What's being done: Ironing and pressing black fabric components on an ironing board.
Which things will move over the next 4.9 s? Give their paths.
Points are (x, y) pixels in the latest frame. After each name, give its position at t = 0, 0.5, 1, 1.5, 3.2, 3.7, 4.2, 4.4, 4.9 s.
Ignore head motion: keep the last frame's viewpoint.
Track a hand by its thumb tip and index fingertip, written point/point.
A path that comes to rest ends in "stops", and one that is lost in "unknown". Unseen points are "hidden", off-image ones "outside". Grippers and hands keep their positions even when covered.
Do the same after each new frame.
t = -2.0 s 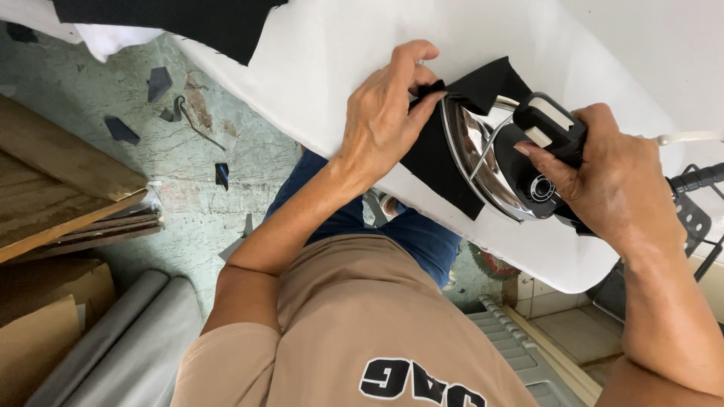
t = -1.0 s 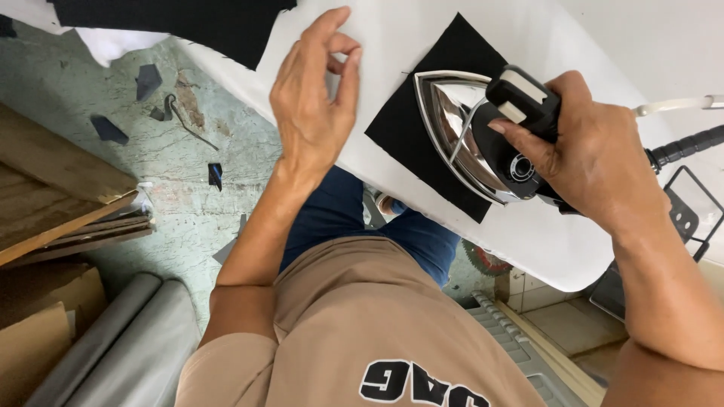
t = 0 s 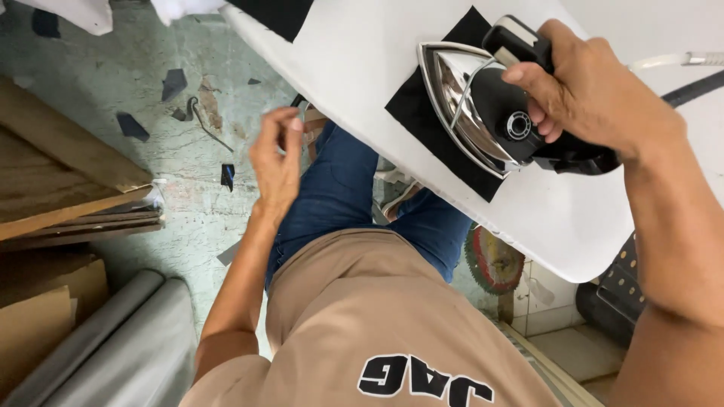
chrome and black steam iron: (500, 106) (499, 113) (488, 104) (515, 140) hidden hidden (540, 171) (545, 178) (544, 179)
left hand: (297, 122)/(296, 110) (351, 203)/(326, 153) (355, 205)/(329, 149) (356, 204)/(332, 149) (361, 199)/(340, 138) (361, 197)/(338, 137) (358, 196)/(332, 140) stops
right hand: (504, 65)/(540, 76) (499, 58)/(536, 71) (517, 47)/(532, 75) (524, 86)/(562, 98) unknown

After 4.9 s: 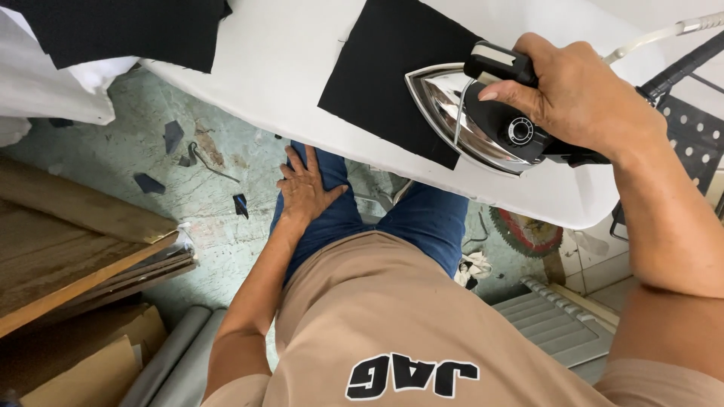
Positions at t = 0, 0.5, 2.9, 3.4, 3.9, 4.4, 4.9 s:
chrome and black steam iron: (498, 115) (495, 114) (518, 126) (590, 131) (592, 133) (580, 120) (528, 109)
square black fabric piece: (394, 77) (394, 77) hidden hidden (459, 33) (399, 71) (402, 73)
right hand: (487, 94)/(531, 82) (482, 96)/(519, 72) (503, 108)/(549, 86) (625, 53)/(645, 99) (629, 51)/(645, 105) (616, 54)/(642, 93) (532, 96)/(566, 66)

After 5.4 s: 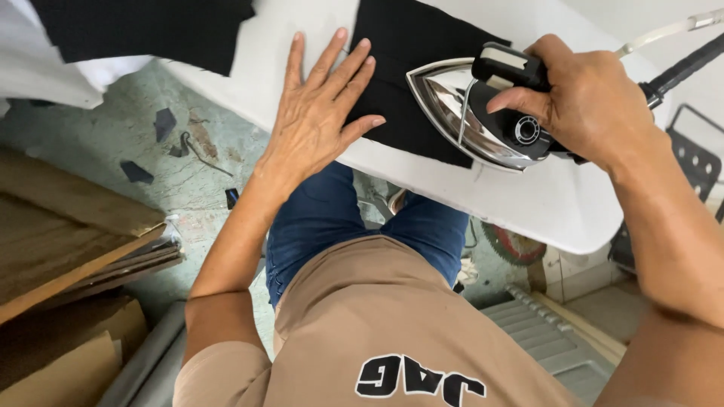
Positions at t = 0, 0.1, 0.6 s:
chrome and black steam iron: (500, 113) (490, 106) (438, 84)
square black fabric piece: (407, 77) (398, 76) (392, 80)
left hand: (387, 117)/(374, 58) (380, 111)/(364, 54) (277, 90)/(276, 66)
right hand: (498, 107)/(538, 66) (484, 100)/(524, 57) (424, 75)/(470, 30)

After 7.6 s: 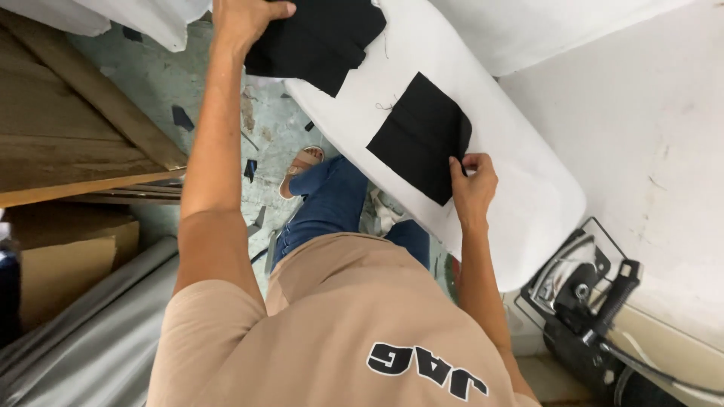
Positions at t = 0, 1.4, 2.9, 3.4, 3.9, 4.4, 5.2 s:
stack of black fabric pieces: (315, 40) (333, 135) outside outside outside outside outside
left hand: (293, 12)/outside (337, 132)/(323, 90) outside outside outside outside outside
right hand: (456, 160)/(464, 164) (394, 230)/(400, 219) outside outside outside outside outside

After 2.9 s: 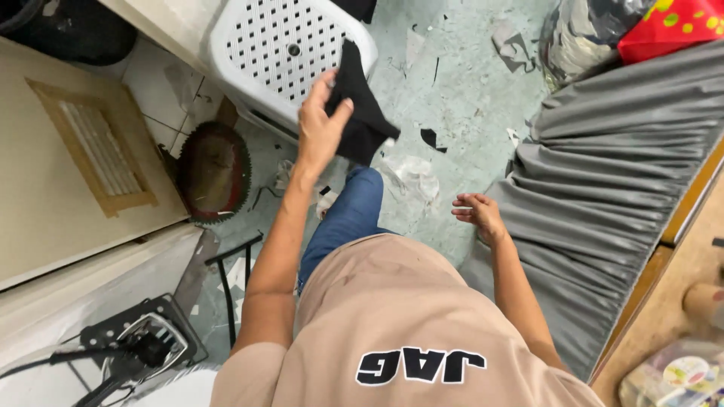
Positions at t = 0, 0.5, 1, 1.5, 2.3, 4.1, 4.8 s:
stack of black fabric pieces: (358, 107) (297, 47) outside outside outside outside outside
left hand: (346, 102)/(333, 70) (277, 22)/(246, 10) outside outside outside outside outside
right hand: (462, 195)/(457, 198) outside outside outside outside outside outside

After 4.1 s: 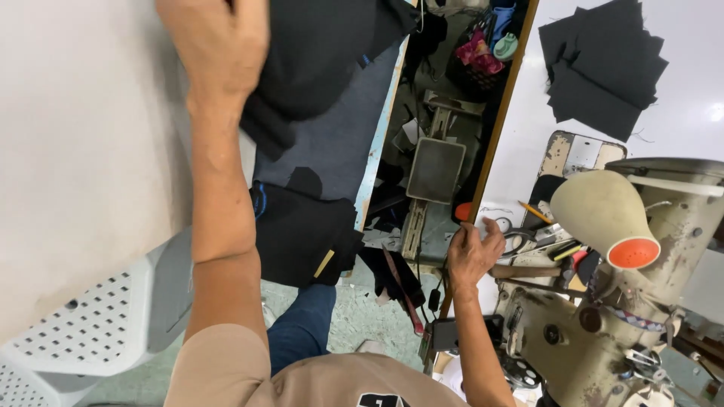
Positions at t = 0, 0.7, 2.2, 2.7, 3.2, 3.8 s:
loose black garment piece: (311, 62) (308, 94) (313, 123) hidden hidden outside
black fabric panels with yellow tag: (303, 235) (303, 235) (303, 235) (303, 235) (303, 235) (296, 249)
left hand: outside (331, 51)/(337, 51) (280, 91)/(279, 86) unknown
right hand: (466, 227)/(465, 227) (471, 227)/(461, 225) (470, 226)/(462, 224) (467, 229)/(464, 231) (463, 235)/(463, 236) (328, 313)/(321, 295)

